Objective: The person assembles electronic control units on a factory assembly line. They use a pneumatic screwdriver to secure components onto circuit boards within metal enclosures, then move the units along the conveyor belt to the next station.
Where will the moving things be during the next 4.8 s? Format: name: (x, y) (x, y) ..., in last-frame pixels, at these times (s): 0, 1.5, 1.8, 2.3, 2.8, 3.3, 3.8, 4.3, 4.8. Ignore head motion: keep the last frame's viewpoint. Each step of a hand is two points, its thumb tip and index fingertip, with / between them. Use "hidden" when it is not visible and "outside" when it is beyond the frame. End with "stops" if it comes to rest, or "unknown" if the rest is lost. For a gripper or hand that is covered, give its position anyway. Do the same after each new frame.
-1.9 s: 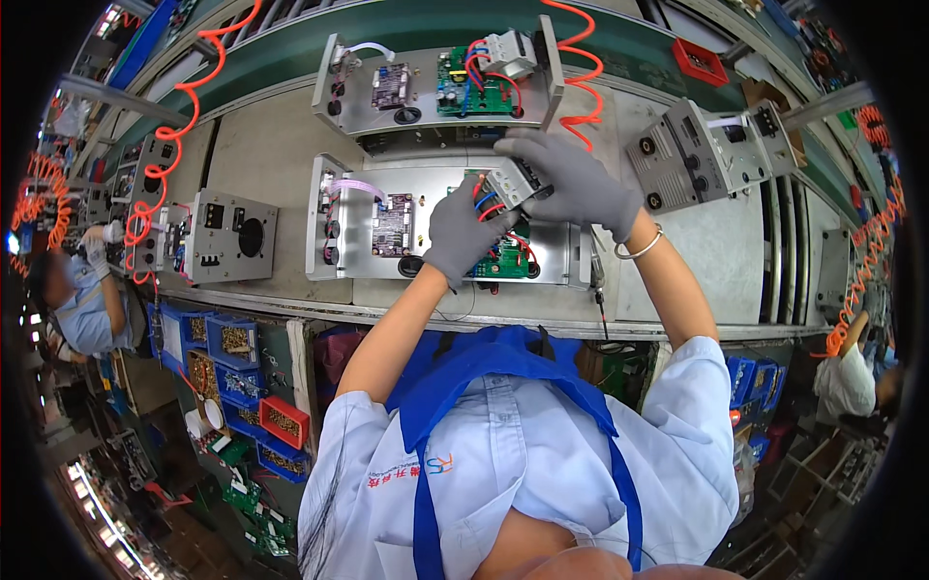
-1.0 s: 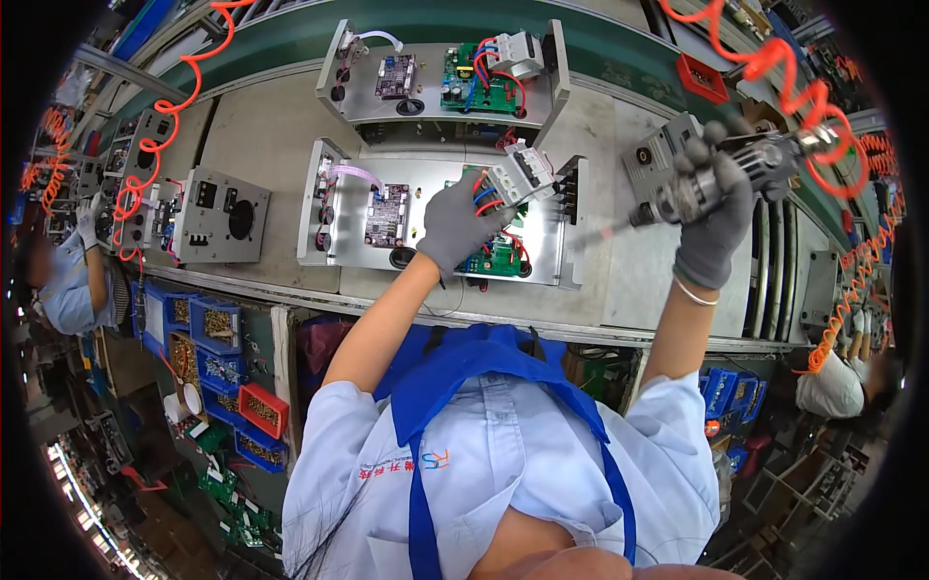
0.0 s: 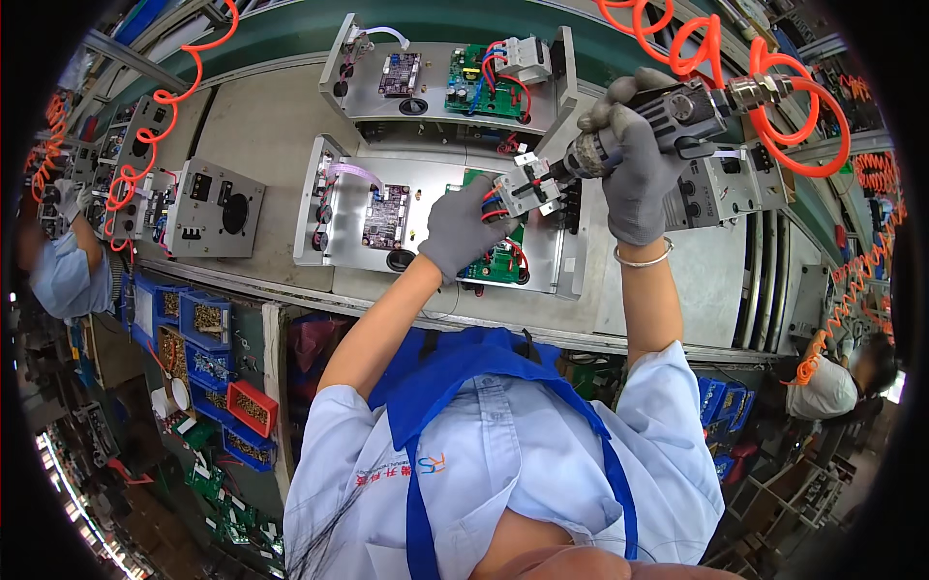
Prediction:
pneumatic screwdriver: (647, 126) (546, 157) (542, 157) (542, 157) (542, 160) (538, 161) (715, 162) (678, 171) (685, 159)
white wired circuit breaker: (527, 186) (525, 198) (521, 197) (523, 196) (526, 198) (523, 199) (533, 189) (534, 194) (539, 200)
left hand: (514, 225)/(494, 180) (448, 138)/(449, 127) (489, 199)/(492, 188) (483, 203)/(477, 200) (489, 199)/(480, 199) (522, 232)/(500, 176) (519, 229)/(504, 181) (517, 229)/(506, 183) (523, 229)/(511, 189)
right hand: (620, 110)/(642, 73) (551, 193)/(561, 168) (552, 196)/(559, 174) (554, 196)/(559, 172) (552, 198)/(558, 172) (550, 196)/(555, 170) (695, 135)/(701, 100) (663, 144)/(681, 116) (707, 133)/(691, 107)

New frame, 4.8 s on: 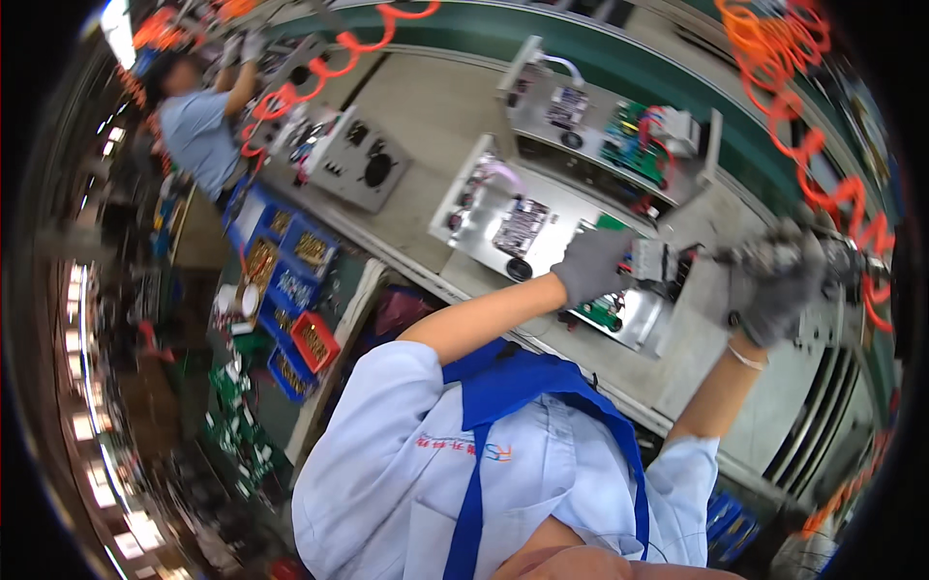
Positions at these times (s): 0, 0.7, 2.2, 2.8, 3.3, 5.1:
pneumatic screwdriver: (784, 258) hidden (684, 340) stops
white wired circuit breaker: (653, 261) (655, 260) (655, 260) (655, 260) (655, 260) (650, 285)
white wired circuit breaker: (676, 130) (676, 130) (676, 130) (689, 156) (682, 155) (679, 149)
left hand: (631, 282)/(632, 244) (335, 154)/(298, 153) (660, 117)/(648, 77) (667, 173)/(689, 159) (665, 183)/(686, 129) (626, 306)/(662, 254)
right hand: (808, 240)/(801, 212) (667, 335)/(685, 325) (698, 215)/(719, 200) (654, 201)/(672, 193) (649, 200)/(674, 190) (613, 339)/(635, 314)

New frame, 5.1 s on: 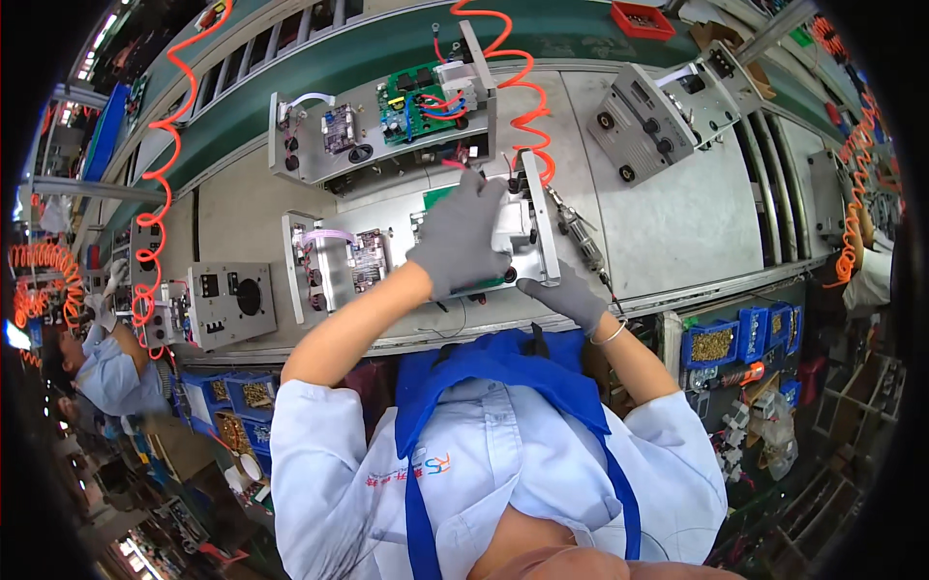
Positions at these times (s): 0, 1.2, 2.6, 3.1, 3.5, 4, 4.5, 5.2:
white wired circuit breaker: (509, 222) hidden (483, 266) stops
left hand: (503, 255)/(501, 186) (535, 265)/(521, 213) (264, 423)/(257, 421) (237, 376)/(227, 374) (233, 382)/(231, 379) (210, 387)/(211, 384) (216, 392)/(217, 387) (203, 390)/(206, 386)
right hand: (522, 285)/(527, 247) (538, 278)/(530, 259) (411, 362)/(409, 326) (418, 366)/(426, 325) (413, 361)/(423, 320) (422, 352)/(429, 314) (421, 356)/(427, 314) (476, 323)/(480, 292)

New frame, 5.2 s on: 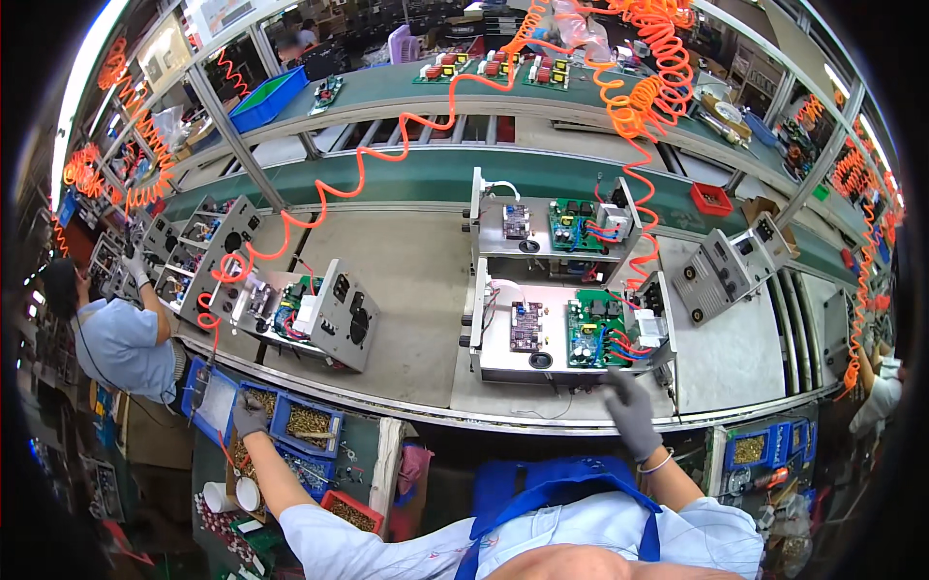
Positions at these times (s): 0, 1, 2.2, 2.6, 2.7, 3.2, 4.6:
pneumatic screwdriver: hidden hidden hidden (672, 326) (672, 326) (702, 323) (766, 190)
open metal chassis with green circuit board: (563, 331) (551, 333) (550, 354) stops
open metal chassis with green circuit board: (549, 225) (549, 225) (545, 233) (531, 242) stops
left hand: (234, 391)/(239, 388) (474, 360)/(454, 358) (483, 281)/(473, 275) (430, 298)/(432, 289) (419, 278)/(425, 271) (579, 274)/(589, 266) (624, 238)/(602, 233)
right hand: (605, 394)/(610, 371) (613, 379)/(611, 374) (617, 278)/(620, 279) (648, 303)/(648, 293) (644, 341)/(657, 320) (663, 343)/(660, 328) (736, 253)/(743, 242)

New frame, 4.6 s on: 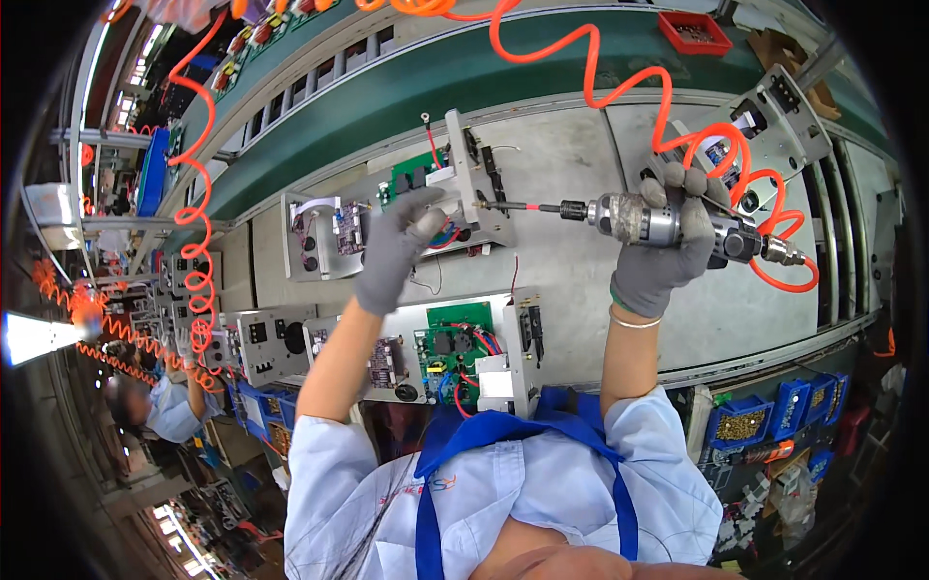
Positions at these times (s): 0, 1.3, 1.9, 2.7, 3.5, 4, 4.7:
pneumatic screwdriver: (660, 226) (744, 204) (803, 285) (744, 172) (657, 146) (653, 178) (650, 174)
open metal chassis with knobs: (748, 152) (748, 152) (733, 154) (716, 127) stops
white wired circuit breaker: (447, 196) hidden hidden (449, 191) (441, 203) (447, 220) (445, 223)
left hand: (444, 223)/(440, 198) (489, 167)/(458, 126) (673, 123)/(649, 149) (515, 63)/(496, 57) (462, 244)/(439, 175) (474, 265)/(448, 194) (461, 266)/(440, 192)
right hand: (689, 210)/(709, 181) (696, 249)/(723, 225) (716, 315)/(736, 296) (717, 230)/(731, 207) (640, 177)/(640, 164) (639, 201)/(644, 187) (630, 183)/(622, 175)

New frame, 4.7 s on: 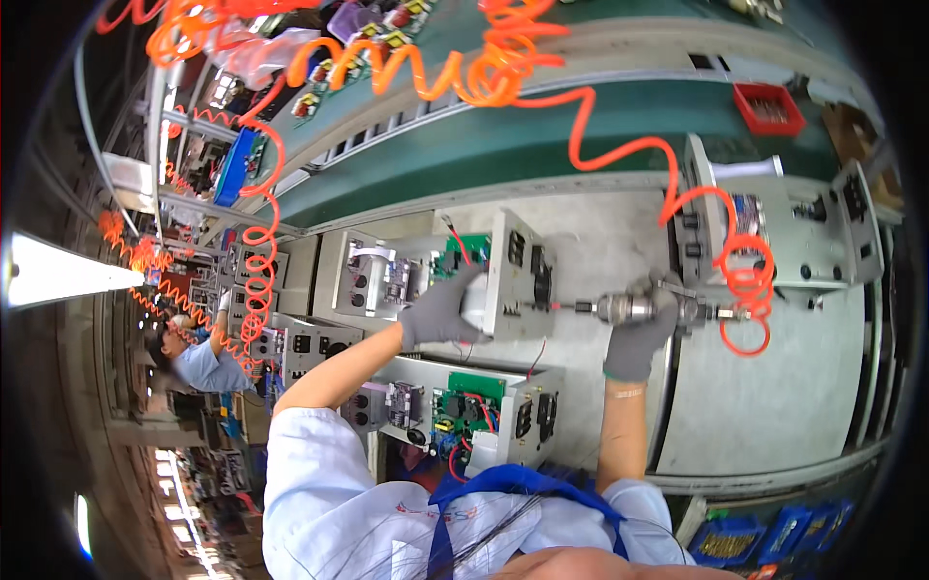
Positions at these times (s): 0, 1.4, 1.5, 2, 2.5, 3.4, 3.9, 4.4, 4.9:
pneumatic screwdriver: (646, 309) (635, 342) (635, 342) (637, 343) (641, 342) (591, 470) (597, 472) (607, 467) (647, 415)
white wired circuit breaker: (475, 300) (464, 319) (465, 319) (463, 320) (468, 321) (475, 310) stops
left hand: (483, 341)/(480, 267) (473, 353)/(476, 286) (472, 355)/(474, 286) (477, 360)/(470, 285) (484, 360)/(481, 282) (464, 385)/(489, 377) (467, 395)/(490, 380) (465, 377)/(488, 383) (446, 342)/(486, 357)
right hand: (659, 291)/(655, 280) (652, 326)/(660, 306) (652, 326)/(661, 307) (652, 326)/(659, 308) (658, 328)/(668, 305) (607, 482)/(648, 433) (610, 483)/(651, 436) (626, 478)/(662, 439) (672, 414)/(699, 379)

